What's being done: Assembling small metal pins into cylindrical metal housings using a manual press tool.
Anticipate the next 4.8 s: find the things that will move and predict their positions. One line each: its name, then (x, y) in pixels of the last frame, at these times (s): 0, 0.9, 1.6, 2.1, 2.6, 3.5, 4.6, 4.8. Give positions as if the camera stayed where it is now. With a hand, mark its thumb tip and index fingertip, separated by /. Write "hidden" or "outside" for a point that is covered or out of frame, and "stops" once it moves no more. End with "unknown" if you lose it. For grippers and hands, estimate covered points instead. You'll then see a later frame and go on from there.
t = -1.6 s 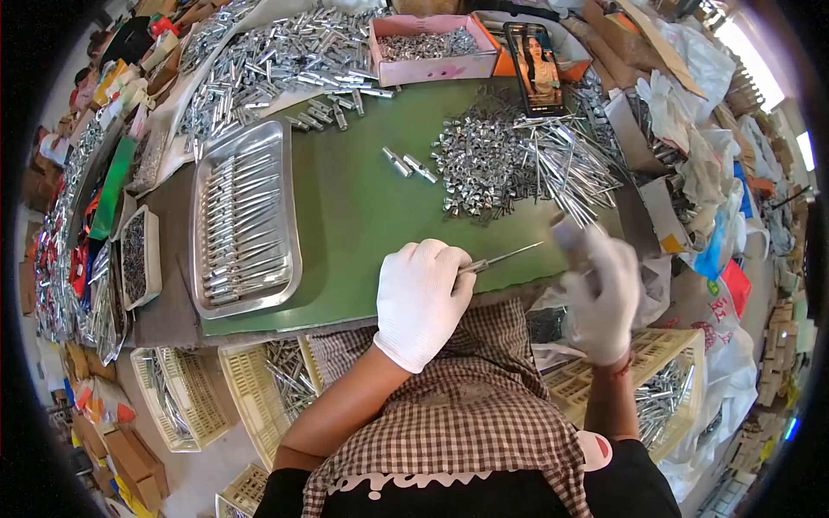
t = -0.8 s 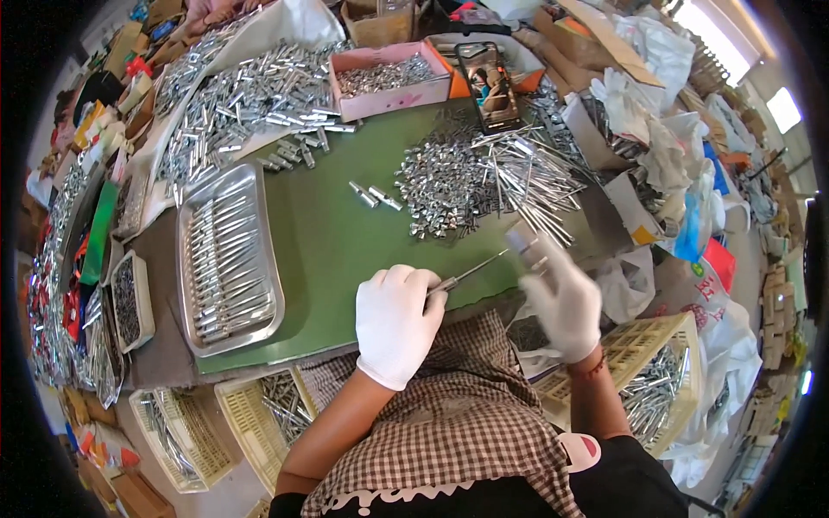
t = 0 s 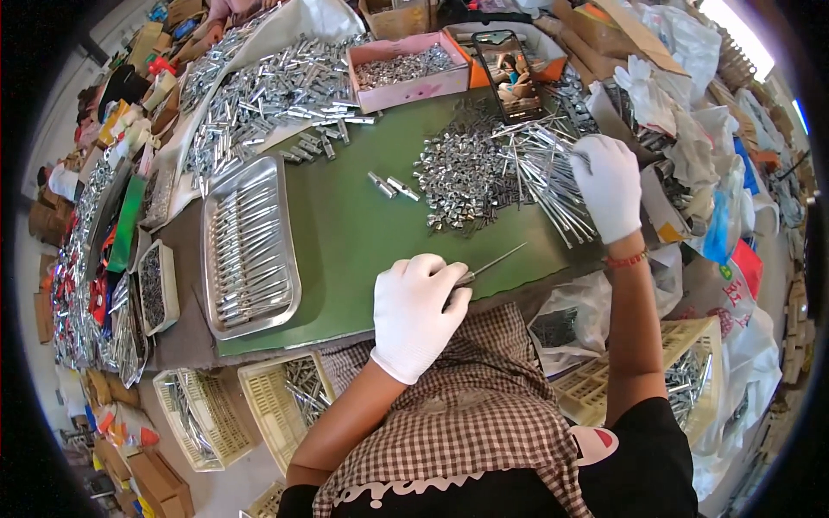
metal housing with pin: (469, 276) (220, 270) hidden hidden hidden hidden hidden hidden
cylindrical metal housing: (381, 184) (381, 184) (381, 184) (375, 211) (448, 281) (454, 279) stops
thin metal pin: hidden (509, 223) (497, 232) (484, 242) (472, 270) (489, 263) (490, 264) (483, 267)
left hand: (459, 293)/(459, 272) (214, 279)/(211, 271) (270, 255)/(275, 243) (361, 212)/(365, 207) (440, 296)/(439, 281) (448, 291)/(447, 282) stops
right hand: (576, 155)/(579, 150) (511, 233)/(511, 222) (501, 241)/(501, 229) (492, 250)/(488, 237) (493, 269)/(486, 266) (515, 220)/(510, 213) (503, 225)/(499, 221) (499, 235)/(485, 221)

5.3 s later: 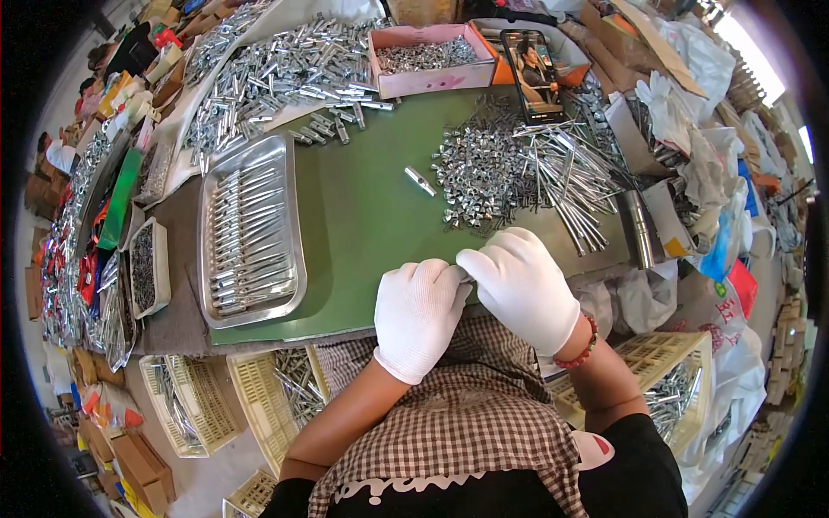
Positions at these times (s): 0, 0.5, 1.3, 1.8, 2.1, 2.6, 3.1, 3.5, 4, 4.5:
steel cylindrical press tool: (639, 229) (639, 229) (629, 215) (494, 294) (622, 220) (631, 224) (640, 228) stops
cylindrical metal housing: (464, 277) (457, 285) (464, 274) (465, 278) (469, 273) (473, 281) (455, 288) (262, 276) (232, 249) hidden
thin metal pin: hidden hidden (502, 261) (510, 256) (506, 256) (500, 264) (400, 255) (312, 248) (266, 232) hidden
left hand: (462, 288)/(454, 284) (459, 293)/(448, 291) (457, 287)/(454, 278) (460, 286)/(457, 279) (460, 285)/(458, 275) (466, 293)/(466, 275) (452, 294)/(451, 284) (266, 282)/(258, 270) (234, 251)/(234, 247) (356, 204)/(366, 192)
right hand: (480, 274)/(471, 264) (474, 286)/(465, 275) (614, 237)/(636, 207) (494, 320)/(504, 265) (607, 244)/(631, 211) (588, 199)/(591, 201) (575, 187)/(580, 188) (582, 185)/(586, 192) (637, 179)/(636, 170) (534, 259)/(526, 248)

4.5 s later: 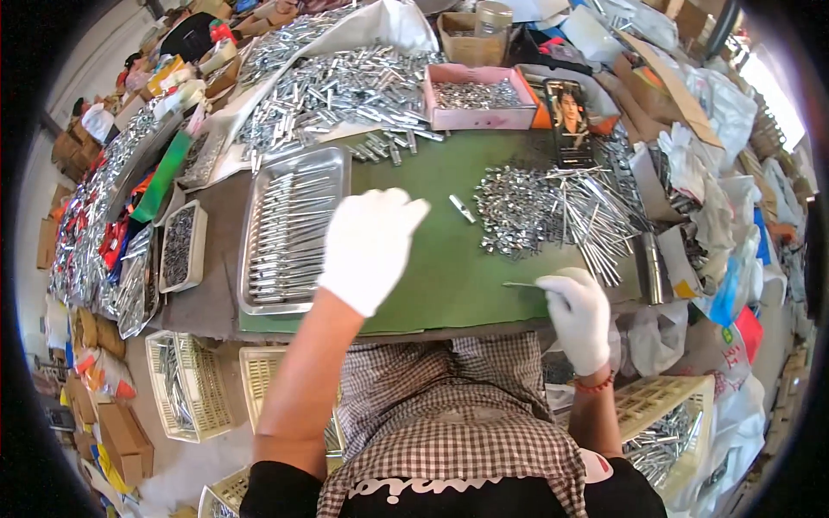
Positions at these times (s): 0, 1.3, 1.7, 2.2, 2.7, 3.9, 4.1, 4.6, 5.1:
steel cylindrical press tool: (653, 268) (653, 268) (653, 268) (653, 268) (653, 268) (647, 259) (547, 299) (551, 301) (531, 297)
cylindrical metal housing: (461, 208) (503, 291) stops
thin metal pin: (522, 285) (529, 291) (528, 291) (534, 291) (528, 290) (540, 282) (542, 283) (541, 280) (543, 275)
left hand: (404, 222)/(414, 213) (487, 305)/(489, 290) (492, 304)/(492, 293) stops
right hand: (554, 291)/(548, 280) (554, 294)/(551, 288) (549, 292)/(547, 286) (552, 253)/(551, 249) (543, 279)/(537, 274) (641, 278)/(657, 248) (554, 332)/(563, 286) (531, 332)/(559, 275) (528, 333)/(549, 282)

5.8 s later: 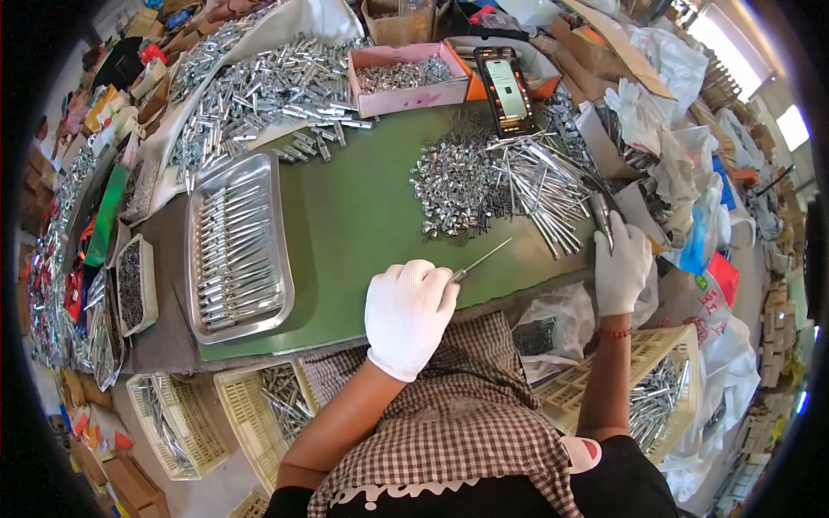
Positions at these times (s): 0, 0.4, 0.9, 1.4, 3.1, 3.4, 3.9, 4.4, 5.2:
steel cylindrical press tool: (602, 223) (620, 223) (620, 223) (620, 223) (620, 223) (620, 223) (620, 223) (548, 249) (518, 265)
thin metal pin: (488, 254) (488, 252) (487, 250) (479, 245) (467, 275) (463, 276) (473, 269) (490, 264) (482, 260)
left hand: (450, 284)/(445, 281) (453, 287)/(447, 280) (448, 291)/(445, 272) (445, 285)/(443, 273) (438, 290)/(436, 279) (432, 290)/(433, 279) (435, 290)/(435, 279) (448, 294)/(443, 286) (448, 294)/(442, 288)
right hand: (601, 232)/(615, 207) (471, 277)/(470, 269) (502, 265)/(507, 257) (502, 270)/(499, 262) (471, 277)/(474, 269) (467, 278)/(471, 271) (524, 263)/(519, 244) (555, 281)/(567, 233) (518, 302)/(536, 249)

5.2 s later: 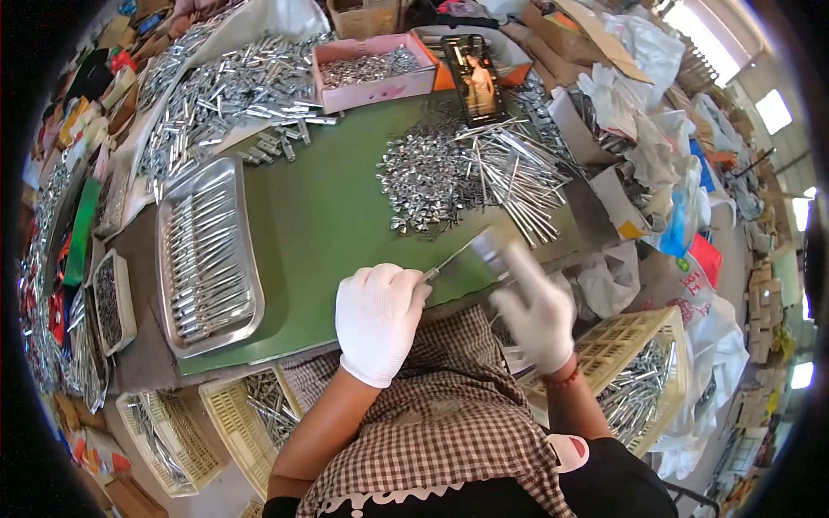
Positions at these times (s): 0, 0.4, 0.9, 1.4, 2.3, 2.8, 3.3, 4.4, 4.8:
steel cylindrical press tool: (494, 258) (573, 202) (582, 212) (591, 222) stops
cylindrical metal housing: (429, 275) (427, 275) (437, 275) (261, 268) hidden hidden hidden hidden hidden
thin metal pin: (456, 254) (460, 250) (463, 251) (297, 238) hidden hidden hidden hidden hidden
thin metal pin: hidden hidden hidden (503, 231) (447, 236) (440, 238) (452, 265) hidden hidden
cylindrical metal housing: hidden hidden hidden hidden hidden (368, 222) (416, 284) (454, 282) (689, 251)
left hand: (422, 291)/(416, 285) (419, 291)/(416, 271) (434, 286)/(426, 280) (266, 274)/(260, 266) (274, 176)/(280, 173) (355, 226)/(352, 225) (408, 300)/(405, 271) (370, 304)/(376, 275) (371, 292)/(375, 269)
right hand: (496, 296)/(512, 240) (571, 203)/(575, 185) (550, 159)/(557, 157) (518, 238)/(520, 229) (453, 248)/(455, 236) (455, 252)/(449, 235) (474, 265)/(467, 258) (465, 288)/(475, 281) (689, 259)/(687, 260)

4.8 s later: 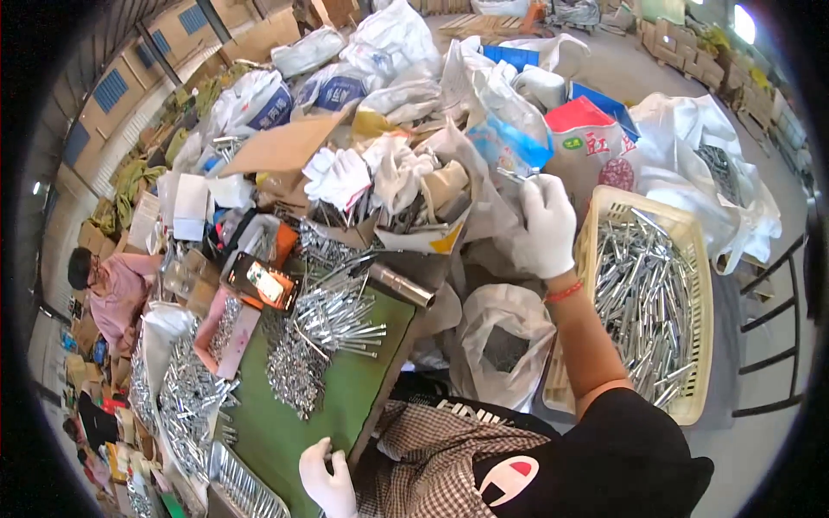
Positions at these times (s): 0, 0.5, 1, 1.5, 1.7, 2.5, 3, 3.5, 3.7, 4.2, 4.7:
thin metal pin: hidden hidden (355, 398) (361, 403) (359, 405) (352, 403) (358, 400) (369, 397) (369, 398) (358, 412) (351, 418)
handful of metal housings: hidden hidden hidden hidden (200, 448) (241, 396) stops
left hand: (337, 456)/(326, 443) (353, 453)/(341, 443) (245, 442)/(239, 444) (221, 445)/(203, 454) (220, 444)/(202, 448) (242, 393)/(240, 394) (213, 429)/(215, 430) (201, 447)/(187, 451) (197, 442)/(185, 445) (191, 448)/(188, 452) (188, 447)/(189, 450)
right hand: (520, 184)/(524, 183) (474, 130)/(466, 113) (364, 396)/(353, 396) (369, 403)/(360, 402) (368, 404)/(358, 402) (360, 402)/(352, 399) (367, 397)/(356, 396) (378, 396)/(366, 393) (377, 397)/(364, 395) (370, 410)/(358, 407) (360, 417)/(352, 412)

